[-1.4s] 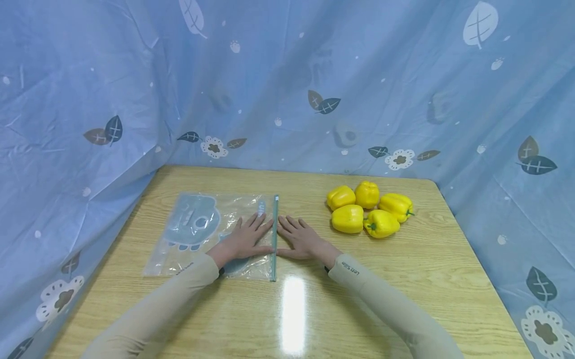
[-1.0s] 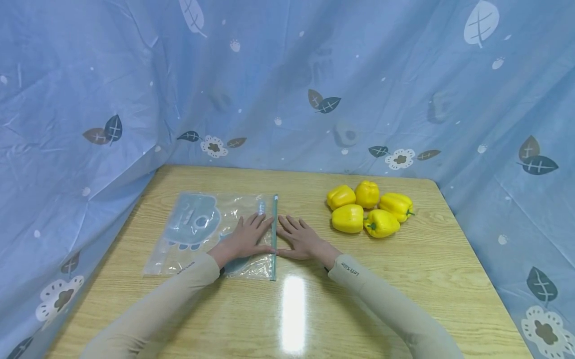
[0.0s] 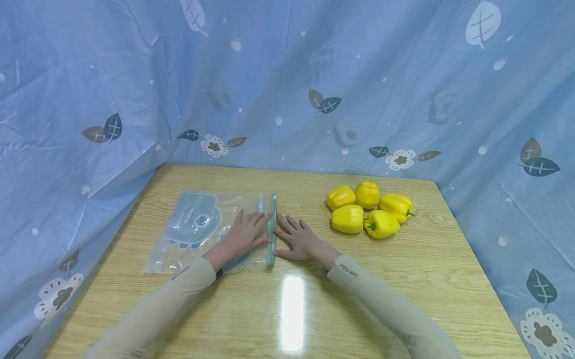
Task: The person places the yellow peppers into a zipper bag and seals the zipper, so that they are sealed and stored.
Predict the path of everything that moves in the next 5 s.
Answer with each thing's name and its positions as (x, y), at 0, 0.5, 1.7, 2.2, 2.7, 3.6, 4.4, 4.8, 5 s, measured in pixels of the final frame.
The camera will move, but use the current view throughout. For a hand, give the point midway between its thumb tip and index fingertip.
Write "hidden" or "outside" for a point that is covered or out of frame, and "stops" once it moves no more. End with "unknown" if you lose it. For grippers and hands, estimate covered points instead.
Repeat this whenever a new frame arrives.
left hand: (272, 227) (270, 221) (268, 207) (268, 210) (270, 214) stops

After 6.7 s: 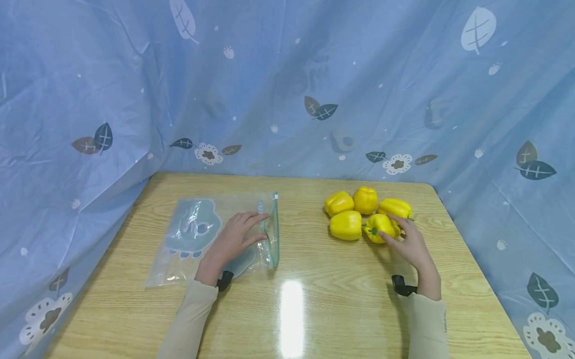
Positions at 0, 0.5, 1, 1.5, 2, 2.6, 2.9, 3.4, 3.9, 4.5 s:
yellow bell pepper: (381, 228) (385, 224) (379, 218) (366, 212) (345, 212) (318, 223) (308, 227) (295, 234) (288, 238) (286, 242)
right hand: (387, 225) (393, 222) (387, 216) (370, 212) (349, 212) (321, 221) (311, 226) (297, 231) (289, 236) (287, 239)

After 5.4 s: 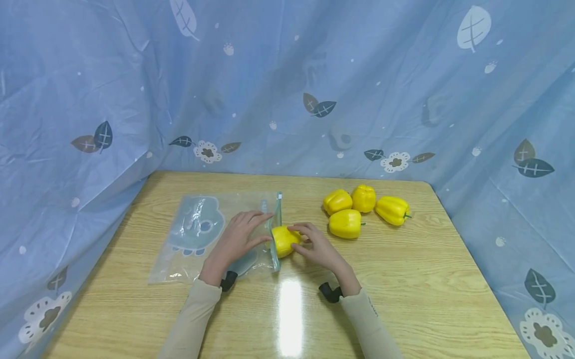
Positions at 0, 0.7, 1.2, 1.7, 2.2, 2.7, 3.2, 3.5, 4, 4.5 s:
yellow bell pepper: (284, 241) (281, 241) (277, 244) (270, 245) (268, 246) (263, 248) stops
right hand: (290, 239) (291, 239) (289, 241) (285, 242) (285, 242) (282, 245) (282, 245) (286, 243) (302, 233) (324, 221)

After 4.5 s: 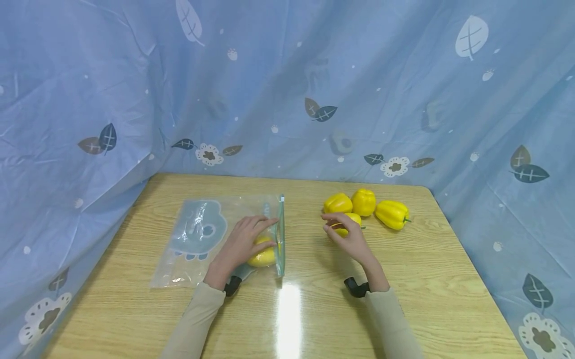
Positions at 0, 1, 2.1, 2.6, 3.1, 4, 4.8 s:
yellow bell pepper: (393, 214) (393, 214) (392, 215) (393, 215) (394, 217) (386, 210) (355, 211)
right hand: (325, 223) (372, 214) (397, 210) (398, 212) (401, 213) (394, 210) (359, 214)

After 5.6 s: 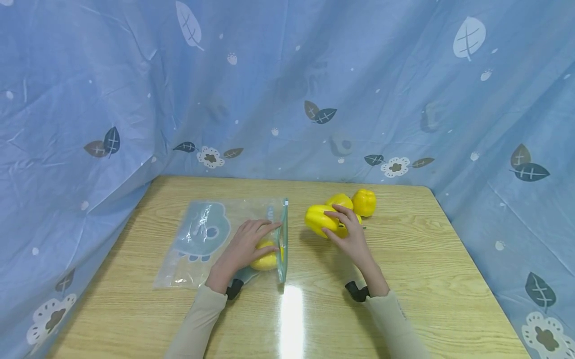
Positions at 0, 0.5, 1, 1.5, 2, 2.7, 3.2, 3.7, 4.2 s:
yellow bell pepper: (323, 220) (303, 229) (291, 233) (285, 235) (282, 235) (278, 235) stops
right hand: (327, 223) (306, 231) (293, 233) (291, 231) (292, 234) (290, 234) (286, 235) (288, 233) (307, 228)

